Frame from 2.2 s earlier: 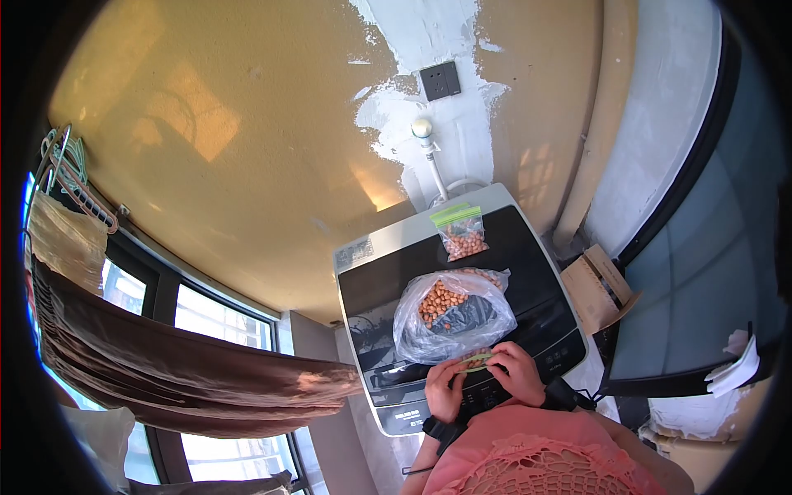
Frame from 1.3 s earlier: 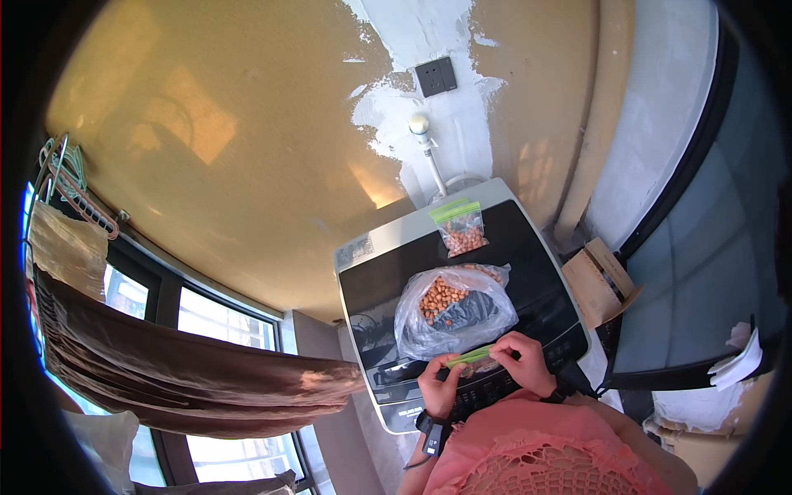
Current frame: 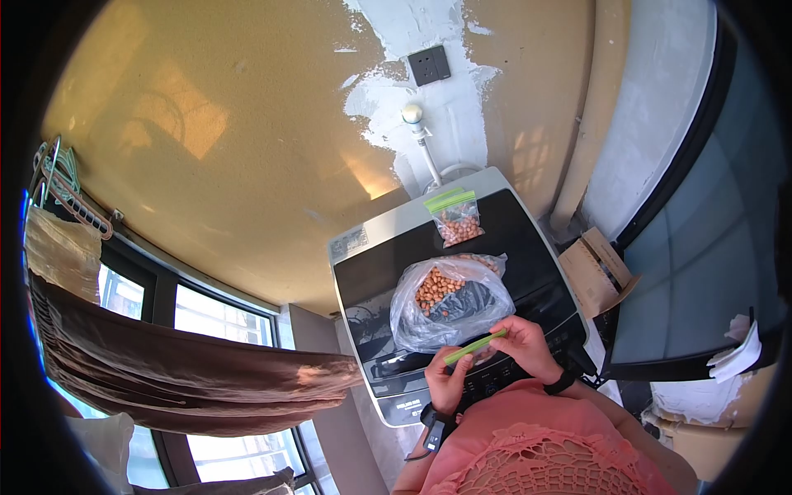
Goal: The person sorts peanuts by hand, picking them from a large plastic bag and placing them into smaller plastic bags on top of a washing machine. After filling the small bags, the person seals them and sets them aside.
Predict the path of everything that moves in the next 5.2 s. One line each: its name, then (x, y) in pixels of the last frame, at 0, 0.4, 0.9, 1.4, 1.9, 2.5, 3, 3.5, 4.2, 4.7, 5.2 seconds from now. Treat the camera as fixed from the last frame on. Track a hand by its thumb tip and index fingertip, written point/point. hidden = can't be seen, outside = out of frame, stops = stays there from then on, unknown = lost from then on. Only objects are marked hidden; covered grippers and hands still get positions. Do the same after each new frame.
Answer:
small green-zip bag filled with peanuts: (479, 350) (477, 355) (482, 363) (477, 363) (473, 367) (477, 367) (479, 367) (481, 367) (484, 370) (518, 321) (518, 243)
left hand: (470, 357)/(468, 353) (471, 361)/(469, 358) (480, 365)/(477, 363) (473, 364)/(470, 363) (466, 369)/(463, 368) (469, 369)/(464, 366) (456, 370)/(454, 368) (479, 366)/(474, 362) (478, 363)/(475, 361) (452, 357)/(446, 351) (450, 363)/(448, 359)
right hand: (493, 341)/(491, 334) (486, 351)/(490, 347) (484, 364)/(486, 358) (481, 364)/(485, 359) (490, 361)/(492, 359) (488, 361)/(492, 359) (498, 352)/(498, 353) (489, 361)/(492, 358) (487, 364)/(490, 361) (527, 323)/(517, 302) (525, 239)/(517, 232)

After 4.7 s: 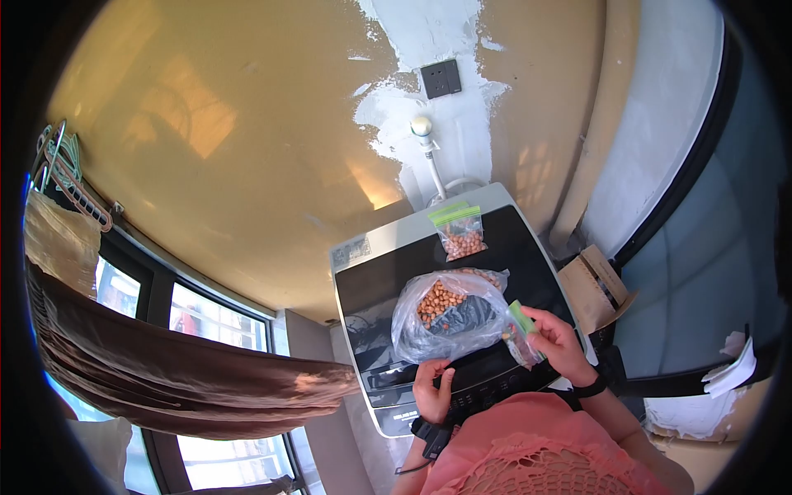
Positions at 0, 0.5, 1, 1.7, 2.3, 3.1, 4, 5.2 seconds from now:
small green-zip bag filled with peanuts: (521, 337) (522, 260) (474, 244) (474, 254) (476, 245) stops
left hand: (452, 370)/(447, 363) (450, 375)/(448, 372) (453, 373)/(451, 370) (448, 368)/(446, 365) (450, 369)/(449, 366) (462, 374)/(460, 371) (443, 381)/(441, 377) (509, 401)/(512, 398)
right hand: (529, 339)/(520, 317) (529, 256)/(522, 249) (502, 241)/(489, 239) (502, 245)/(491, 231) (492, 238)/(498, 233) (540, 285)/(538, 283) (536, 357)/(535, 353) outside

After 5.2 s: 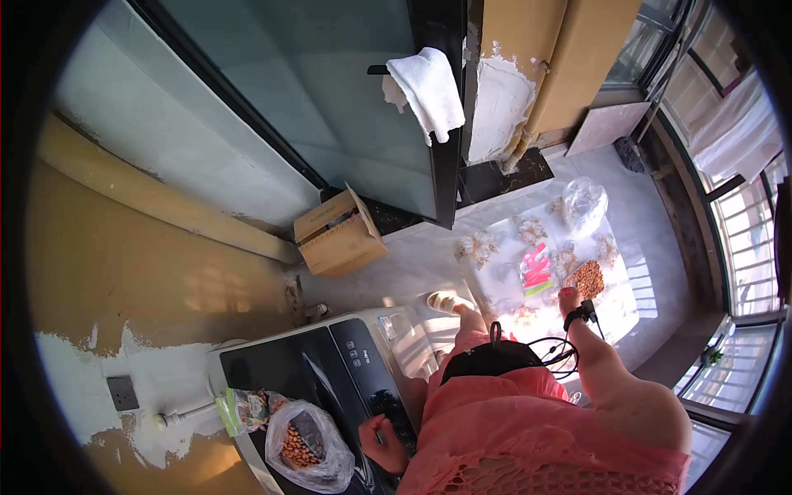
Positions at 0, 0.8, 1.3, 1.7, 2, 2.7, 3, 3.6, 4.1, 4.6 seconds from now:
small clear green-zip bag: (536, 277) (536, 277) (547, 280) (548, 284) (544, 270) (338, 478) (341, 480) (330, 468) (333, 464) (333, 456)
left hand: (384, 423)/(380, 420) (391, 417)/(388, 411) (393, 417)/(390, 411) (391, 413)/(387, 408) (390, 420)/(386, 416) (364, 459)/(361, 457) (360, 460)/(359, 458) (353, 441)/(352, 442) (357, 436)/(355, 436) (357, 432)/(357, 431)
right hand: (557, 292)/(560, 289) (537, 286)/(548, 290) (552, 284)/(553, 288) (556, 285)/(561, 285) (554, 266)/(556, 266) (367, 456)/(360, 459) (368, 463)/(353, 463) (351, 445)/(340, 445) (351, 440)/(346, 438) (349, 437)/(343, 438)

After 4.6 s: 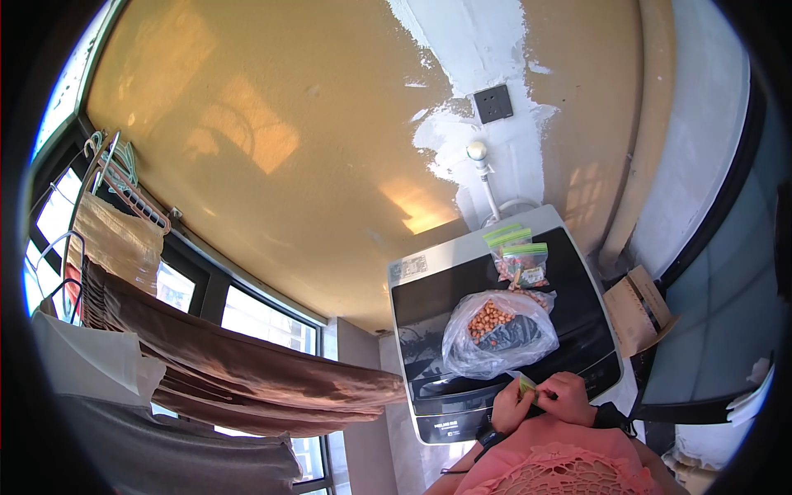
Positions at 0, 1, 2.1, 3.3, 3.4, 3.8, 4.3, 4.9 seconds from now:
small clear green-zip bag: (523, 381) (540, 384) (545, 380) (519, 372) (520, 371) (512, 370) (517, 372) (518, 370)
left hand: (532, 393)/(526, 389) (530, 387)/(530, 382) (526, 392)/(529, 390) (504, 382)/(511, 361) (507, 380)/(513, 363) (505, 379)/(506, 367) (510, 376)/(511, 362) (510, 374)/(510, 363)
right hand: (542, 394)/(544, 390) (545, 386)/(547, 375) (557, 381)/(558, 372) (519, 387)/(524, 377) (518, 389)/(524, 378) (521, 379)/(525, 367) (524, 378)/(520, 363) (531, 377)/(528, 369)

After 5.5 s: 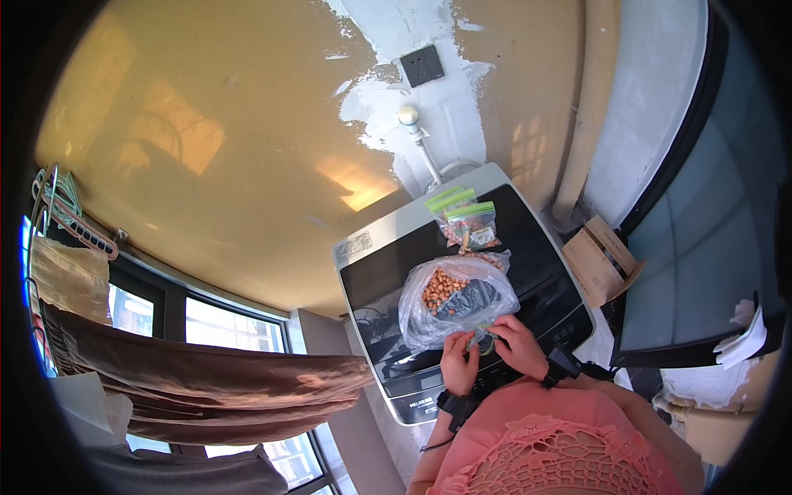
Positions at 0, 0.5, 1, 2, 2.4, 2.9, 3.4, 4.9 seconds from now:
left hand: (475, 345)/(473, 333) (455, 331)/(455, 321) (452, 313)/(450, 308) (475, 346)/(471, 337) (471, 351)/(474, 335) (468, 354)/(471, 335) (469, 353)/(470, 338) (477, 353)/(475, 339)
right hand: (497, 343)/(491, 330) (490, 345)/(489, 331) (489, 346)/(490, 333) (488, 349)/(488, 334) (487, 351)/(486, 337) (486, 338)/(485, 326) (467, 300)/(453, 281) (483, 308)/(480, 302)

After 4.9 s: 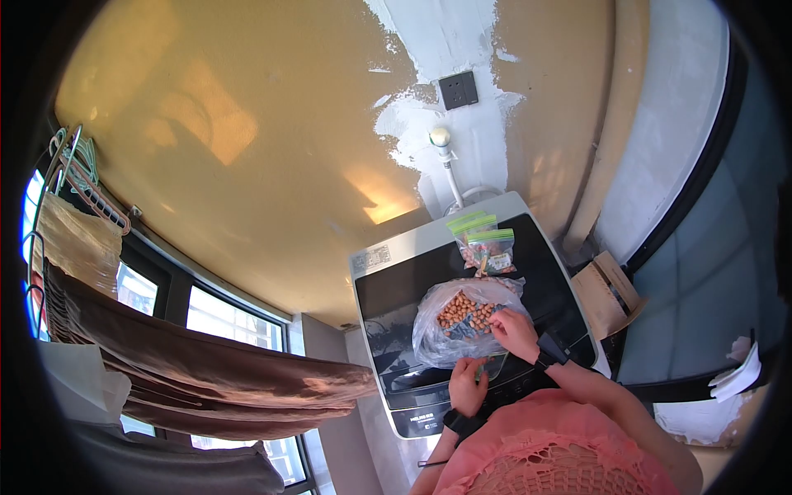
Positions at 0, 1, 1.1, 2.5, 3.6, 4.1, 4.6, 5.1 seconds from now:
left hand: (484, 373)/(483, 359) (470, 379)/(476, 360) (471, 381)/(476, 362) (474, 379)/(480, 362) (477, 374)/(481, 357) (463, 348)/(466, 337) (467, 339)/(466, 331) (466, 339)/(463, 335)
right hand: (494, 330)/(492, 324) (486, 387)/(485, 381) (488, 387)/(486, 382) (495, 342)/(488, 335) (486, 375)/(490, 359) stops

